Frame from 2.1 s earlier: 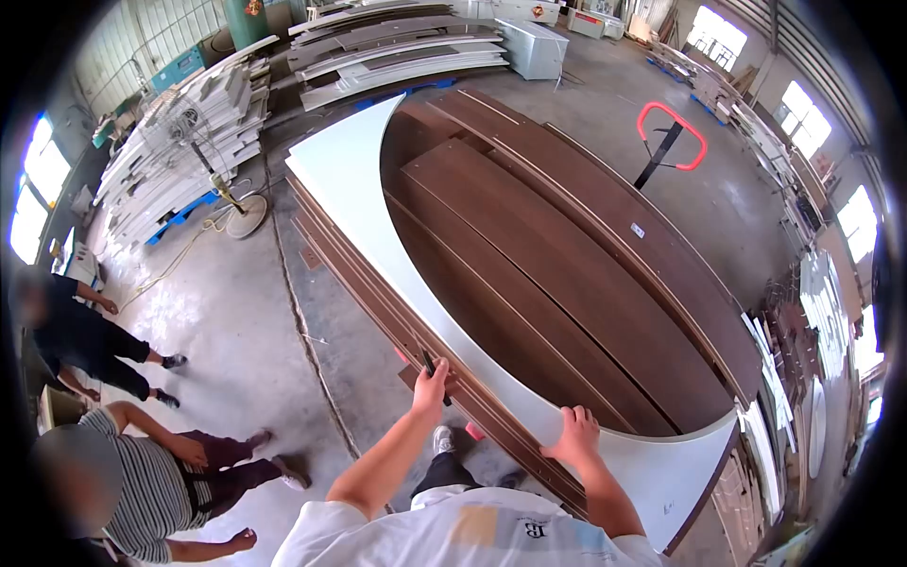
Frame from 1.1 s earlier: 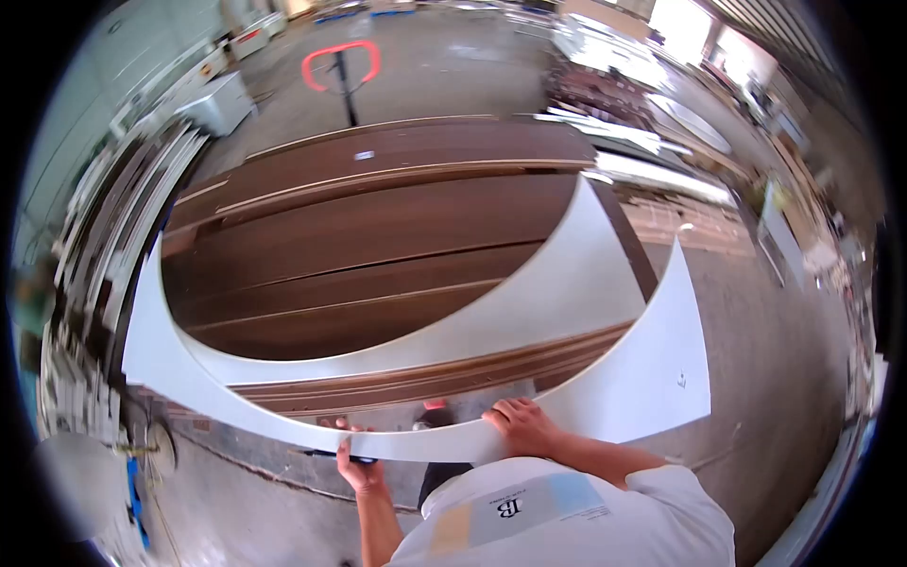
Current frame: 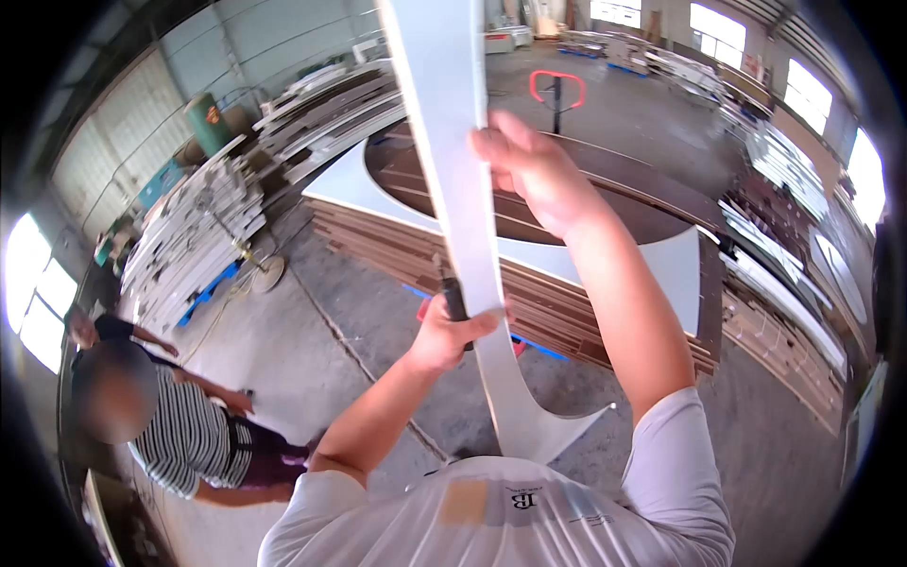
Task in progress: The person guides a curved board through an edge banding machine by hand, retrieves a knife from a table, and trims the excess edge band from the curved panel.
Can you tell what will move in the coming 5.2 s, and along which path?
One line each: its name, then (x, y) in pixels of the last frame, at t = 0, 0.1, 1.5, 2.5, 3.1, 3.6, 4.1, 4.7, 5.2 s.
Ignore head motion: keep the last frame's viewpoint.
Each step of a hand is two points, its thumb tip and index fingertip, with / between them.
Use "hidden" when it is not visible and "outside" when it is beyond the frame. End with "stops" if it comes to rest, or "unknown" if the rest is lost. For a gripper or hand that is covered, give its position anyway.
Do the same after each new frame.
white curved panel: (475, 255) (472, 267) (460, 257) (442, 232) (450, 242) (448, 243) (441, 238) (434, 233) (433, 233)
black utility knife: (453, 295) (449, 303) (370, 266) (355, 215) (357, 216) (358, 214) (355, 216) (362, 212) (362, 208)
left hand: (495, 323)/(502, 295) (489, 322)/(495, 303) (388, 257)/(384, 259) (371, 219)/(369, 218) (371, 216)/(368, 218) (371, 215)/(368, 218) (370, 218)/(368, 220) (374, 212)/(370, 214) (374, 210)/(369, 212)
right hand: (470, 141)/(464, 123) (445, 133)/(438, 132) (594, 261)/(586, 264) (505, 240)/(500, 246) (493, 244)/(482, 260) (492, 245)/(479, 259) (492, 242)/(481, 256) (582, 304)/(577, 313) (587, 303)/(584, 312)

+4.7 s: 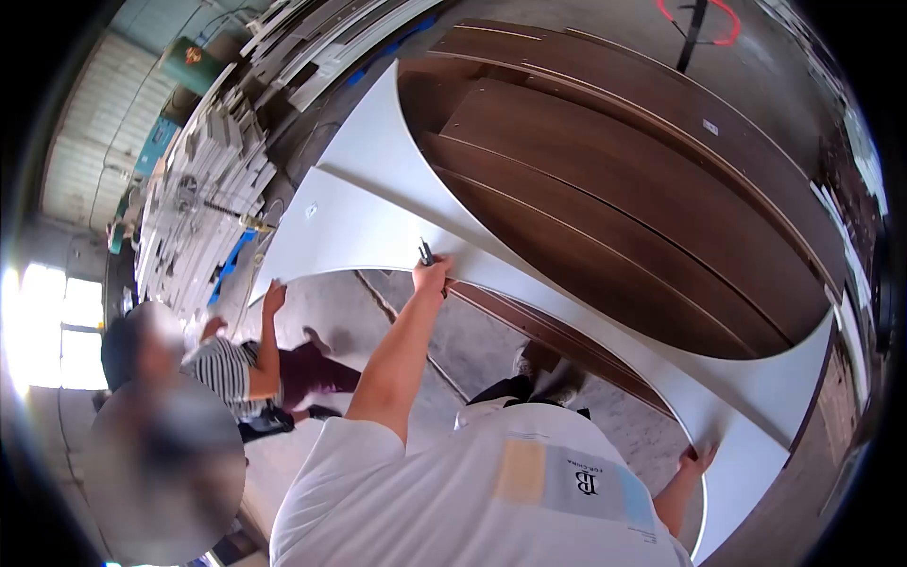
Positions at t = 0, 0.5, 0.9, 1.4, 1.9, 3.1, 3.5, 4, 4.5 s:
white curved panel: (560, 306) (557, 302) (557, 301) (557, 303) (557, 304) (534, 286) stops
right hand: (718, 438)/(708, 435) (722, 433)/(714, 428) (719, 439)/(712, 431) (702, 441)/(714, 428) (723, 435)/(715, 429) (694, 434)/(713, 420) (690, 432)/(710, 418) (689, 437)/(710, 420) (693, 449)/(712, 430)

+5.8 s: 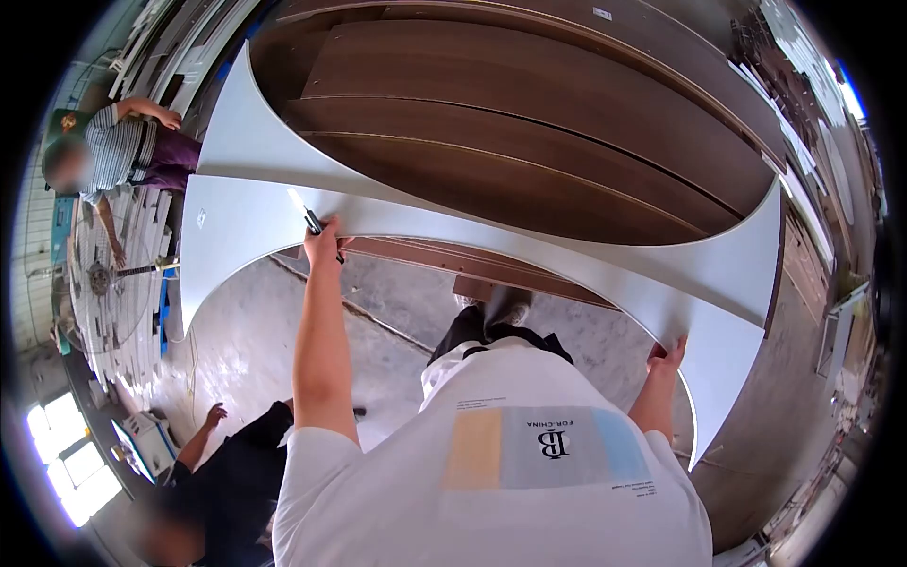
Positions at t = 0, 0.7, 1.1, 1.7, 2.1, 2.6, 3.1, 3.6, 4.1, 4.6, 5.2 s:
white curved panel: (503, 247) (493, 236) (492, 234) (490, 234) (546, 246) (564, 248) (535, 233) (546, 213) (439, 206) (439, 206) (218, 235)
black utility knife: (313, 224) (313, 222) (312, 220) (311, 219) (324, 238) (354, 252) (397, 293) (423, 317) (364, 349) (261, 396) (232, 388)
left hand: (337, 215)/(329, 220) (334, 212)/(327, 219) (334, 210)/(326, 218) (332, 212)/(324, 218) (340, 220)/(334, 217) (374, 235)/(366, 232) (420, 293)/(413, 288) (444, 320)/(437, 313) (373, 352)/(376, 354) (264, 393)/(270, 397) (233, 384)/(239, 389)
right hand: (687, 333)/(677, 331) (689, 325)/(679, 323) (690, 318)/(681, 318) (690, 318)/(679, 318) (685, 325)/(675, 324) (691, 339)/(686, 334) (702, 337)/(697, 327) (707, 306)/(692, 323) (620, 296)/(612, 312) (320, 299)/(331, 300) (197, 303)/(210, 302)

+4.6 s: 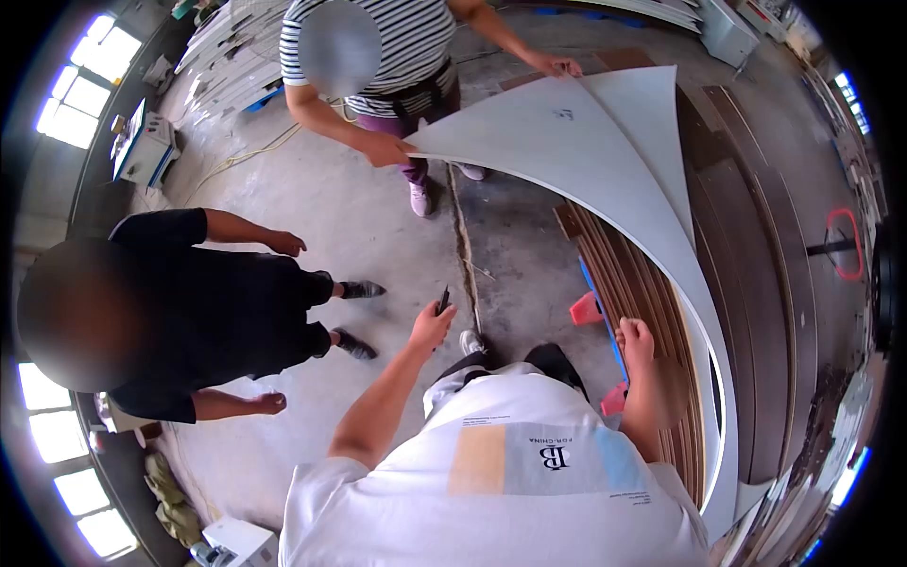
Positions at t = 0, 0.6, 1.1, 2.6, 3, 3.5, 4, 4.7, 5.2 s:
white curved panel: (652, 234) (580, 152) (572, 150) (552, 141) (556, 145) (553, 147) (555, 149) (563, 138) (547, 133)
black utility knife: (442, 303) (389, 247) (374, 179) (409, 146) (411, 144) (391, 152) (391, 148) (384, 184) (384, 159)
left hand: (455, 306)/(451, 314) (399, 248)/(397, 258) (384, 183)/(388, 190) (408, 143)/(417, 157) (412, 145)/(410, 159) (390, 149)/(386, 161) (391, 147)/(381, 156) (383, 179)/(383, 191) (374, 161)/(371, 171)
right hand: (624, 319)/(622, 325) (484, 155)/(478, 167) (475, 148)/(475, 154) (477, 143)/(479, 151) (479, 145)/(481, 154) (476, 146)/(478, 155) (478, 145)/(481, 155) (486, 135)/(488, 147) (493, 141)/(494, 150)

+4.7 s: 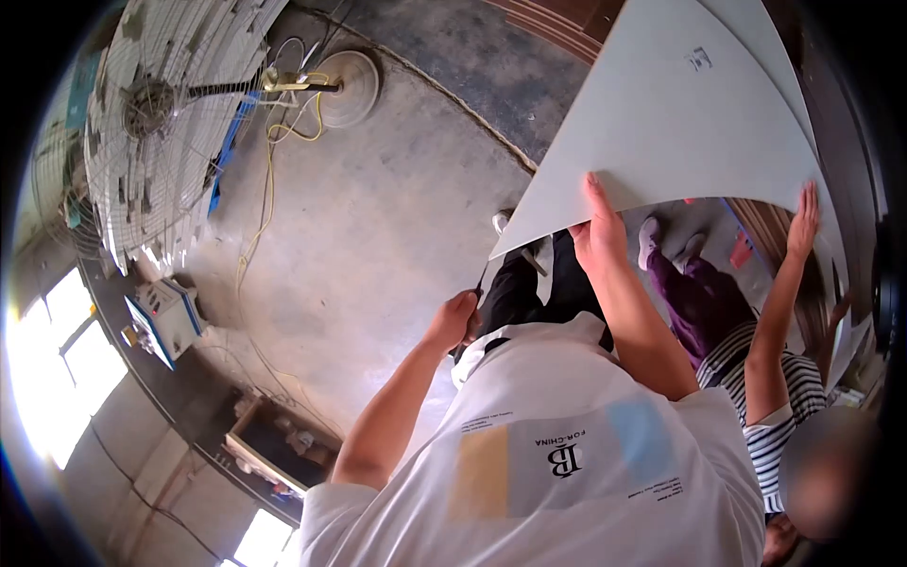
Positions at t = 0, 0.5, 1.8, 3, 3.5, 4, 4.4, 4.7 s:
white curved panel: (723, 156) (686, 143) (661, 141) stops
black utility knife: (476, 295) (454, 272) (477, 267) (477, 264) stops
left hand: (473, 294)/(482, 301) (448, 291)/(453, 301) (477, 275)/(483, 257) (476, 276)/(483, 257) (477, 271)/(486, 255) stops

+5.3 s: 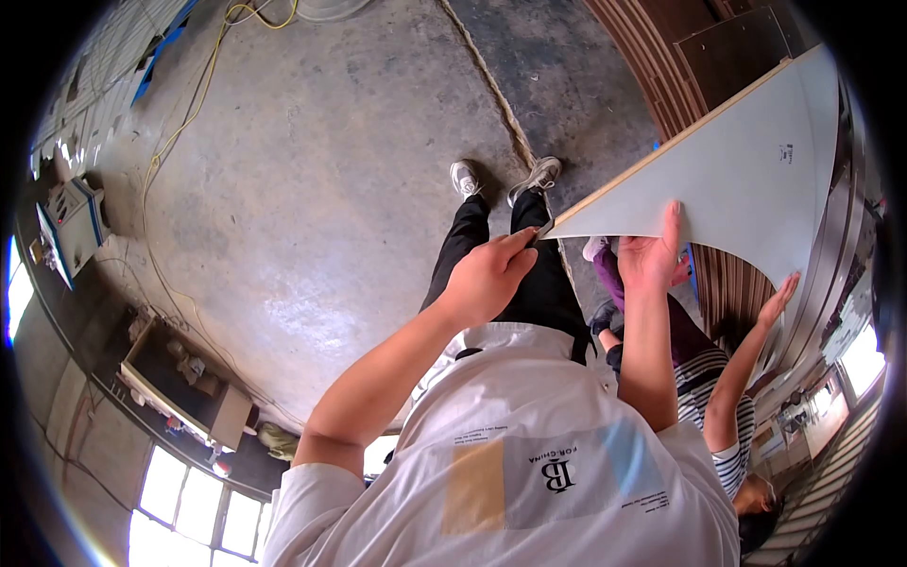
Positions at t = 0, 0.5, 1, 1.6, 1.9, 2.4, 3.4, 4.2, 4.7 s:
black utility knife: (531, 240) (484, 237) (519, 248) (514, 249) (518, 254) (522, 253) (616, 243) (617, 289) (622, 279)
left hand: (531, 255)/(532, 234) (500, 248)/(499, 245) (516, 259)/(495, 271) (509, 264)/(485, 274) (516, 274)/(494, 280) (522, 272)/(501, 279) (618, 258)/(595, 267) (624, 293)/(625, 287) (626, 293)/(620, 276)
right hand: (678, 207)/(661, 191) (706, 217)/(691, 198) (771, 241)/(761, 227) (769, 239)/(761, 225) (768, 239)/(760, 224) (768, 239)/(760, 223) (767, 240)/(757, 227) (770, 262)/(760, 247) (766, 261)/(752, 265)

